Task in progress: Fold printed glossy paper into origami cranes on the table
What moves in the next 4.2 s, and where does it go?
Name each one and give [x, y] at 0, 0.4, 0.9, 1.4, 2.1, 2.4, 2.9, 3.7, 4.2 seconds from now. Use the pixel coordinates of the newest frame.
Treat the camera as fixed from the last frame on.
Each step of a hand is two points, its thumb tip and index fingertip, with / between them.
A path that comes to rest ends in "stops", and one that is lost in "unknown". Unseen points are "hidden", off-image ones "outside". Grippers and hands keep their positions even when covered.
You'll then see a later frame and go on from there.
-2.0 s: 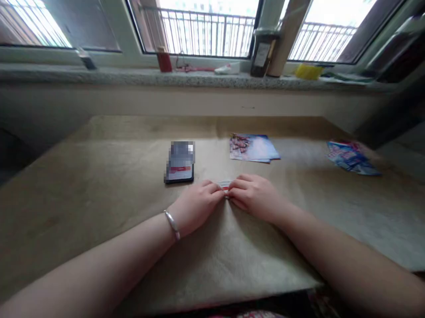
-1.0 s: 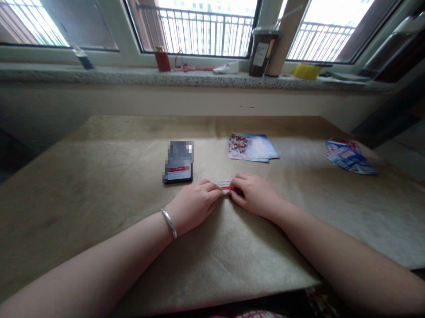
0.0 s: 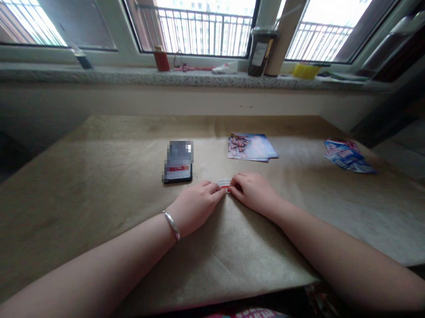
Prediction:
right hand: [230, 188]/[233, 190] [229, 188]/[233, 189] [230, 189]/[231, 189] [233, 191]/[231, 194] [235, 193]/[235, 195] [236, 193]/[235, 197] [237, 193]/[237, 196] [241, 195]/[237, 196] [236, 191]/[229, 189]

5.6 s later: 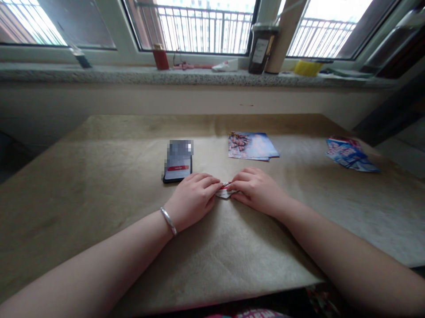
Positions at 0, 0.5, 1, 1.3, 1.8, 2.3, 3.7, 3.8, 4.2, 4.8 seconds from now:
left hand: [216, 195]/[224, 188] [220, 194]/[217, 194] [220, 196]/[219, 196] [218, 196]/[219, 194] [214, 199]/[224, 192] [216, 199]/[223, 193] [218, 202]/[223, 196] [217, 202]/[222, 196] [218, 201]/[220, 198] [220, 201]/[219, 200]
right hand: [231, 196]/[228, 191] [228, 197]/[227, 195] [230, 193]/[229, 194] [230, 190]/[233, 193] [230, 189]/[235, 193] [230, 190]/[236, 192] [232, 193]/[233, 196] stops

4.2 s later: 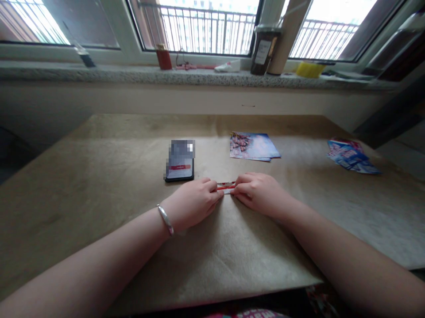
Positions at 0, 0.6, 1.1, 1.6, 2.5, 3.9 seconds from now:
left hand: [220, 200]/[221, 197] [221, 200]/[220, 199] [221, 199]/[217, 201] [219, 198]/[217, 201] [221, 198]/[227, 189] [220, 197]/[228, 190]
right hand: [234, 192]/[235, 196] [238, 193]/[236, 196] [239, 194]/[238, 197] [240, 192]/[239, 197] [232, 193]/[230, 192] [233, 184]/[233, 187]

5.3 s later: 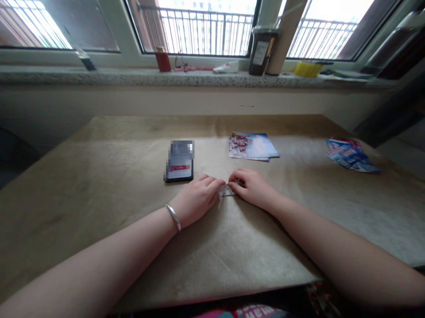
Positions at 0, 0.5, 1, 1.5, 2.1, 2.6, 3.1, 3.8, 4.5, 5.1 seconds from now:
left hand: [217, 193]/[224, 186] [216, 193]/[222, 189] [218, 192]/[224, 187] [216, 188]/[218, 192] [219, 188]/[218, 192] [220, 190]/[218, 194] [219, 190]/[217, 195] [219, 192]/[217, 196] [219, 189]/[220, 189] [216, 186]/[224, 190]
right hand: [230, 184]/[230, 186] [230, 185]/[228, 185] [232, 186]/[229, 186] [230, 188]/[230, 190] [232, 188]/[230, 187] [234, 189]/[231, 190] [234, 192]/[232, 192] [234, 191]/[236, 193] [236, 188]/[236, 186] [235, 187]/[232, 188]

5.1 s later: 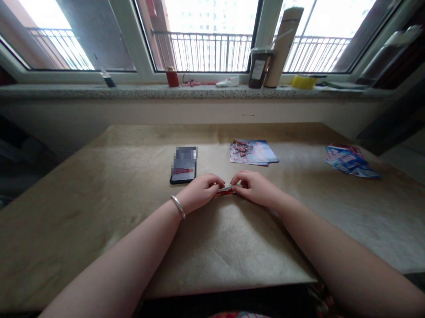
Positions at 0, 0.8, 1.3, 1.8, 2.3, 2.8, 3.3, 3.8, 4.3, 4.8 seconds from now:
left hand: [217, 187]/[224, 191] [222, 191]/[224, 193] [222, 194]/[225, 195] [223, 192]/[221, 196] [225, 196]/[225, 194] [226, 204]/[229, 195] [227, 205]/[229, 194] [224, 208]/[227, 194] [219, 197]/[222, 193] [219, 195]/[223, 194]
right hand: [235, 189]/[232, 189] [230, 190]/[230, 191] [232, 194]/[232, 196] [231, 190]/[231, 192] [233, 191]/[229, 193] [235, 188]/[230, 189] [231, 188]/[231, 189] [232, 189]/[231, 188] [232, 194]/[227, 193] [229, 194]/[227, 196]

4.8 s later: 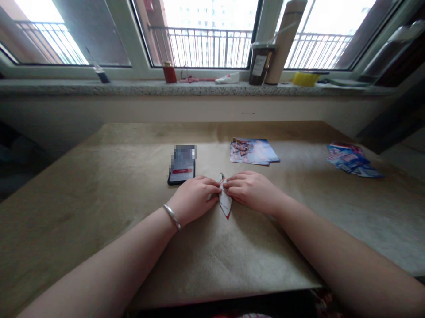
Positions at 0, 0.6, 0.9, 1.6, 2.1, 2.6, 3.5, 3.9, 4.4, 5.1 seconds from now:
left hand: [218, 197]/[223, 195] [219, 198]/[222, 196] [222, 199]/[222, 198] [221, 203]/[221, 198] [221, 196]/[217, 196] [218, 195]/[219, 195] [220, 192]/[219, 195] [221, 193]/[217, 195] [221, 192]/[217, 188] [220, 191]/[218, 192]

